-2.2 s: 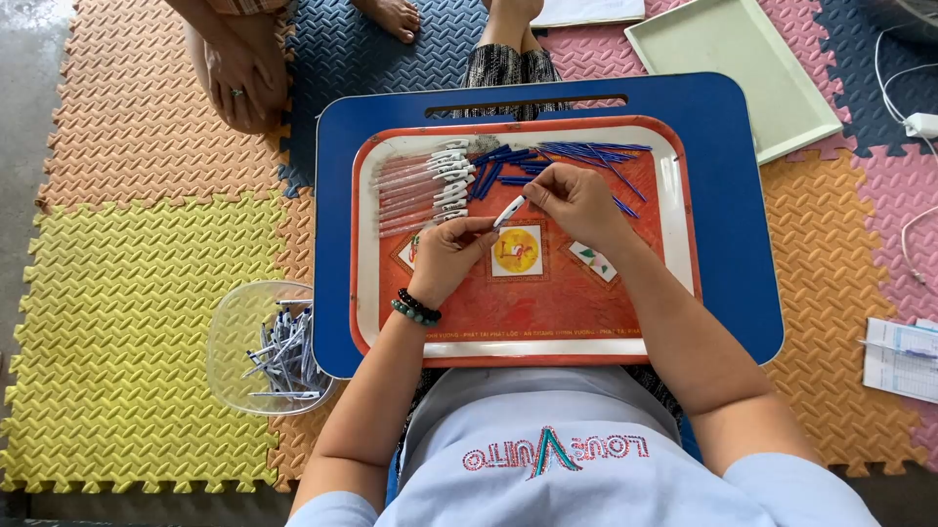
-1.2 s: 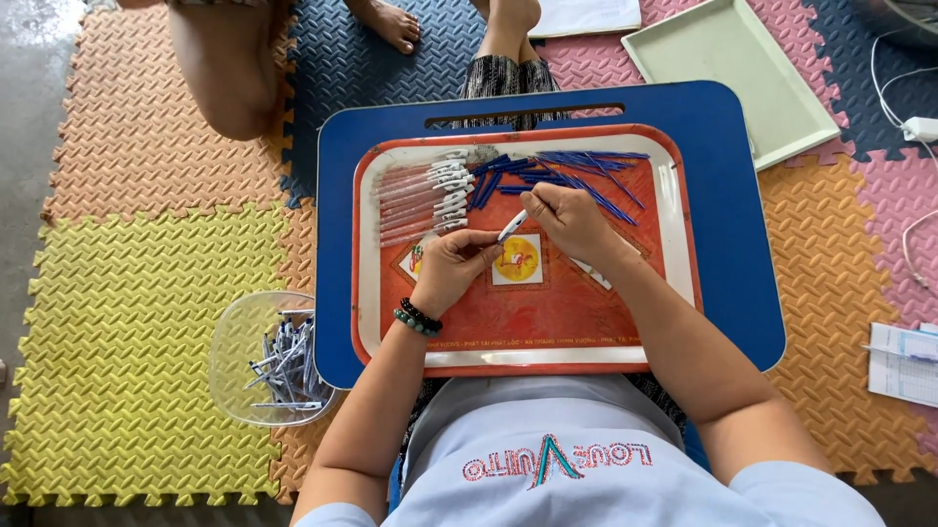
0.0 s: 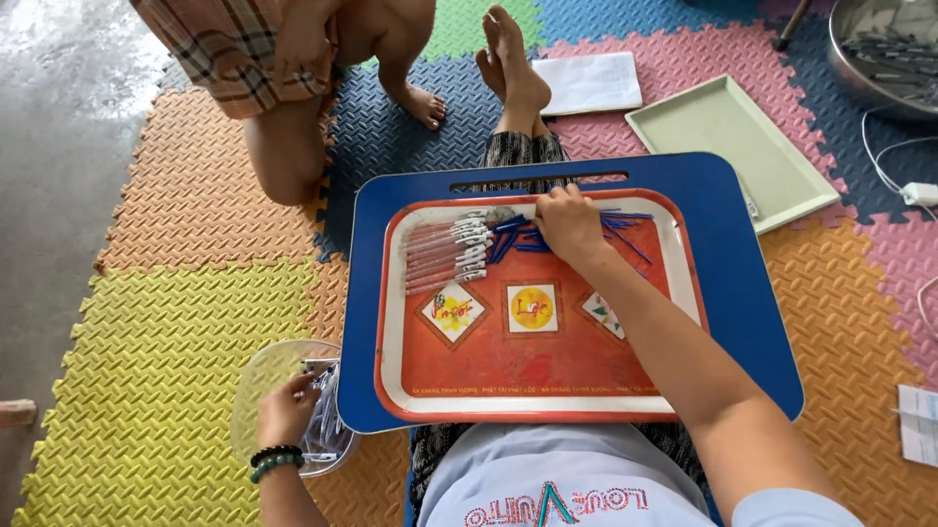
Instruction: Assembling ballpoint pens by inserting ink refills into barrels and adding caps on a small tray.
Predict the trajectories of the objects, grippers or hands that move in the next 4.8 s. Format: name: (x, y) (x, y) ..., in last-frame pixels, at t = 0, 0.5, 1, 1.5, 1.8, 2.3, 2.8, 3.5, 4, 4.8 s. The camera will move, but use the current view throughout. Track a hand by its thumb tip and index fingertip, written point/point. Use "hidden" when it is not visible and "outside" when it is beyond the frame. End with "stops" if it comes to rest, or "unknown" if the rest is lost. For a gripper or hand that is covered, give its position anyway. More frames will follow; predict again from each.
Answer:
clear pen barrel with white clip: (446, 284) (446, 284) (474, 280) (544, 302) (544, 303) (521, 288) (519, 291) (532, 305) (523, 294) (531, 298)
thin blue ink refill: hidden hidden hidden hidden hidden (605, 243) (577, 230) (568, 262) hidden hidden
left hand: (319, 393)/(316, 380) (453, 291)/(458, 275) (470, 284)/(472, 279) (534, 300)/(533, 283) (535, 304)/(534, 286) (517, 292)/(511, 269) (516, 291)/(514, 271) (532, 308)/(534, 287) (520, 295)/(518, 272) (528, 304)/(531, 280)
right hand: (532, 221)/(544, 210) (549, 272)/(539, 258) (558, 254)/(550, 239) (550, 257)/(554, 243) (548, 264)/(555, 252) (600, 251)/(602, 245) (598, 240)/(592, 234) (591, 239)/(582, 238) (582, 261)/(584, 253) (571, 254)/(567, 249)

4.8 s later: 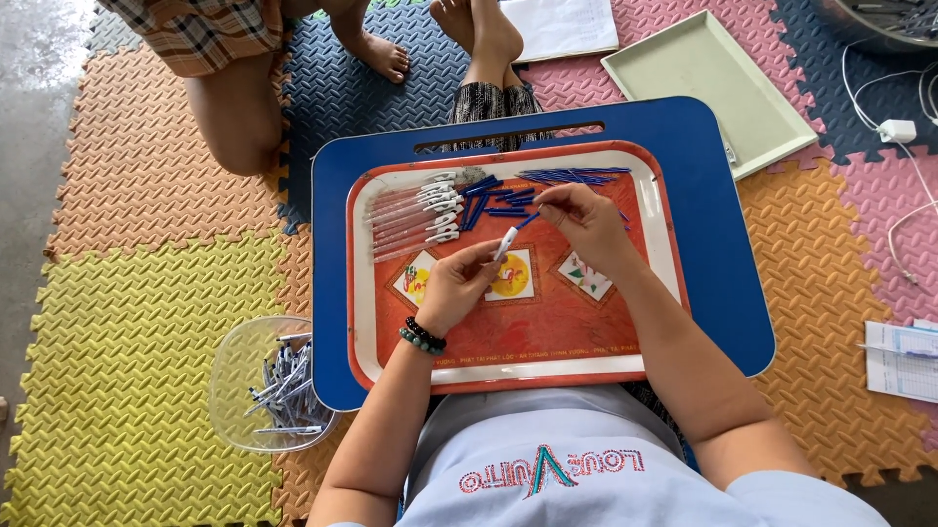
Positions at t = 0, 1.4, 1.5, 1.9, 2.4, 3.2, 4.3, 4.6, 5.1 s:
clear pen barrel with white clip: (495, 258) (500, 258) (499, 258) (500, 258) (475, 242) (277, 346) hidden hidden hidden
clear pen barrel with white clip: (416, 247) (416, 247) (416, 247) (416, 247) (416, 247) (416, 247) (434, 233) (505, 256) (509, 263)
left hand: (499, 264)/(501, 238) (499, 266)/(501, 250) (499, 266)/(501, 250) (499, 266)/(500, 251) (477, 246)/(476, 223) (280, 353)/(275, 337) (452, 237)/(451, 220) (506, 255)/(505, 224) (514, 266)/(514, 233)
right hand: (540, 208)/(536, 203) (523, 227)/(522, 230) (522, 228)/(521, 233) (518, 229)/(517, 232) (535, 181)/(533, 180) (478, 170)/(482, 164) (532, 208)/(530, 195) (538, 202)/(542, 190) (527, 213)/(534, 207)

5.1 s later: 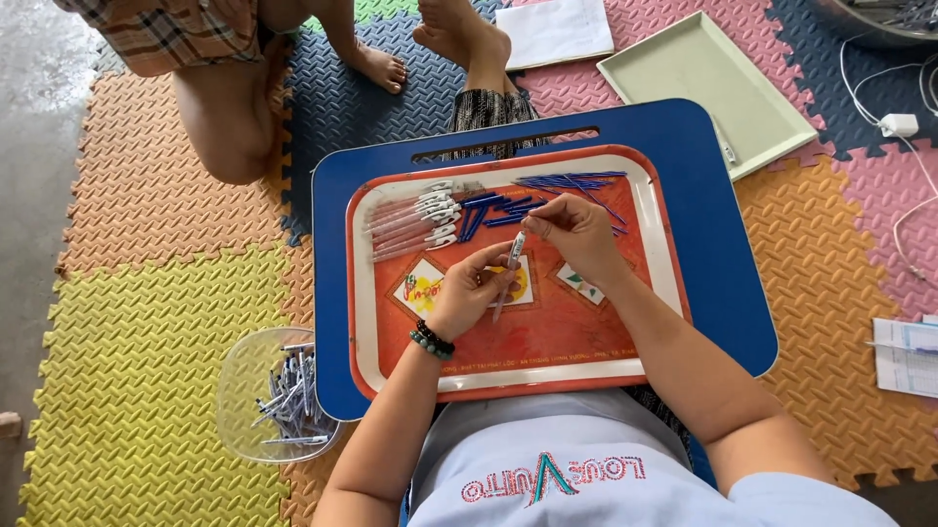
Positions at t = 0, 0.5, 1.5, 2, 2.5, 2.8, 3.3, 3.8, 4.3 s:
clear pen barrel with white clip: (509, 271) (505, 270) (491, 266) (499, 273) (484, 261) (485, 265) (492, 272) (495, 279) (497, 280)
thin blue ink refill: hidden hidden (526, 218) (524, 239) hidden hidden hidden hidden hidden
left hand: (514, 274)/(514, 240) (508, 270)/(506, 236) (496, 261)/(494, 238) (505, 270)/(510, 251) (485, 257)/(470, 213) (485, 261)/(465, 210) (492, 267)/(478, 217) (496, 275)/(485, 223) (499, 275)/(489, 223)
right hand: (525, 220)/(532, 214) (530, 223)/(529, 221) (537, 216)/(538, 214) (532, 224)/(527, 221) (511, 224)/(513, 218) (523, 219)/(523, 213) (525, 220)/(525, 215) (525, 224)/(525, 216) (534, 210)/(533, 202)

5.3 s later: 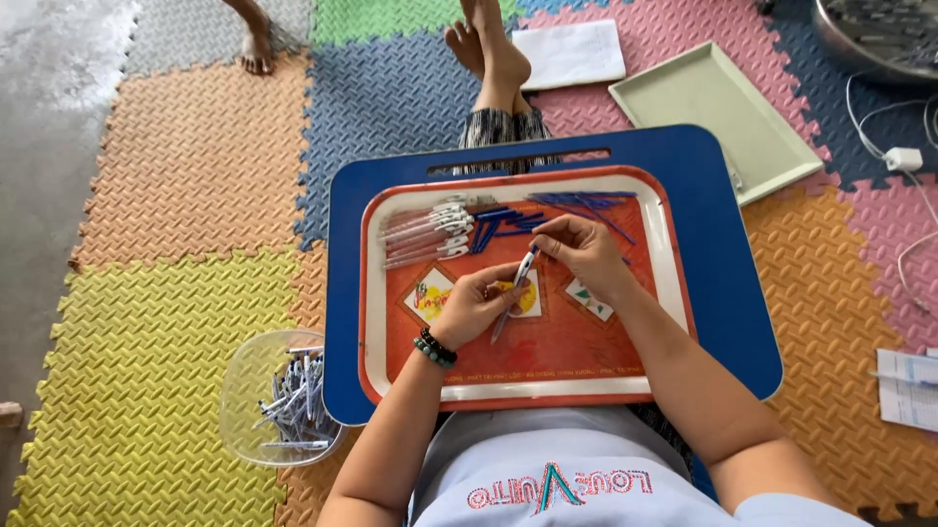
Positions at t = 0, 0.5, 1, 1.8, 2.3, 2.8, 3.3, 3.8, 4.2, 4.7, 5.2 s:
clear pen barrel with white clip: (514, 291) (514, 288) (504, 275) (513, 279) (513, 276) (484, 258) (357, 256) hidden hidden hidden hidden
clear pen barrel with white clip: (427, 259) (427, 259) (427, 259) (427, 259) (427, 259) (427, 259) (427, 259) (427, 259) (427, 259) (438, 263) (511, 285)
short blue pen plunger: (535, 249) (536, 246) (516, 234) (535, 237) (531, 239) hidden hidden hidden hidden hidden hidden
left hand: (524, 291)/(527, 262) (522, 289)/(527, 265) (505, 273)/(509, 246) (515, 287)/(520, 262) (513, 285)/(517, 263) (485, 271)/(486, 246) (361, 267)/(355, 244) (294, 340)/(282, 329) (430, 264)/(428, 250) (437, 265)/(433, 255) (515, 284)/(514, 250)
right hand: (533, 236)/(533, 231) (538, 237)/(536, 231) (641, 171)/(725, 121) (537, 228)/(538, 226) (535, 230)/(535, 234) (542, 220)/(540, 210) (488, 198)/(487, 195) (482, 207)/(491, 199) (505, 226)/(507, 213) (526, 246)/(526, 237) (532, 228)/(537, 216)

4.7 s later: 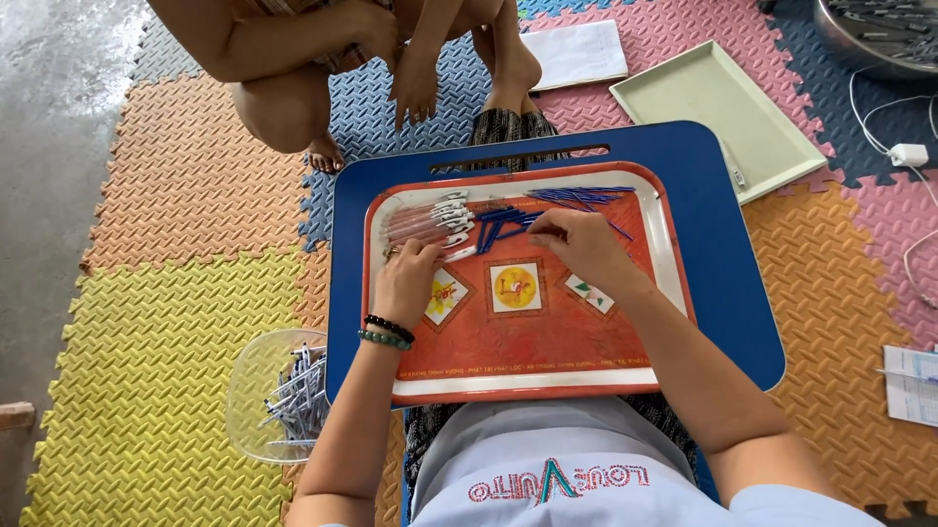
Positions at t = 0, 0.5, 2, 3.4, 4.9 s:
clear pen barrel with white clip: (443, 259) (515, 279) (504, 289) (507, 308) (501, 295)
thin blue ink refill: hidden hidden (574, 225) (535, 266) hidden
left hand: (442, 262)/(438, 253) (520, 280)/(518, 247) (507, 282)/(503, 236) (518, 305)/(528, 262) (508, 285)/(502, 236)
right hand: (531, 242)/(530, 233) (536, 223)/(541, 212) (588, 220)/(585, 215) (537, 264)/(533, 258) (543, 231)/(543, 226)

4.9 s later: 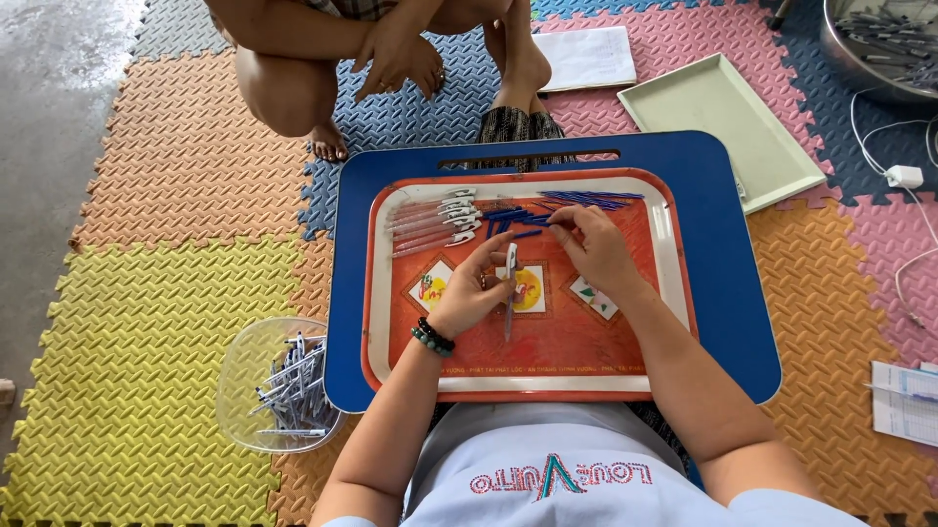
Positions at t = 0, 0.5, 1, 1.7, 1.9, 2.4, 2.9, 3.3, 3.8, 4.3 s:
clear pen barrel with white clip: (510, 288) (514, 294) (518, 287) (515, 280) (512, 278) (514, 265) (515, 264) (516, 262) (318, 272) hidden
left hand: (512, 280)/(509, 230) (517, 291)/(522, 243) (525, 288)/(529, 251) (516, 279)/(522, 255) (516, 273)/(520, 250) (511, 270)/(517, 256) (512, 272)/(517, 257) (512, 270)/(517, 256) (323, 286)/(313, 268) (314, 281)/(308, 269)
right hand: (550, 228)/(550, 223) (546, 235)/(549, 221) (536, 226)/(538, 210) (536, 228)/(536, 221) (537, 232)/(532, 227) (544, 227)/(540, 224) (543, 226)/(542, 229) (546, 219)/(541, 218) (524, 198)/(526, 195) (517, 211)/(518, 206)

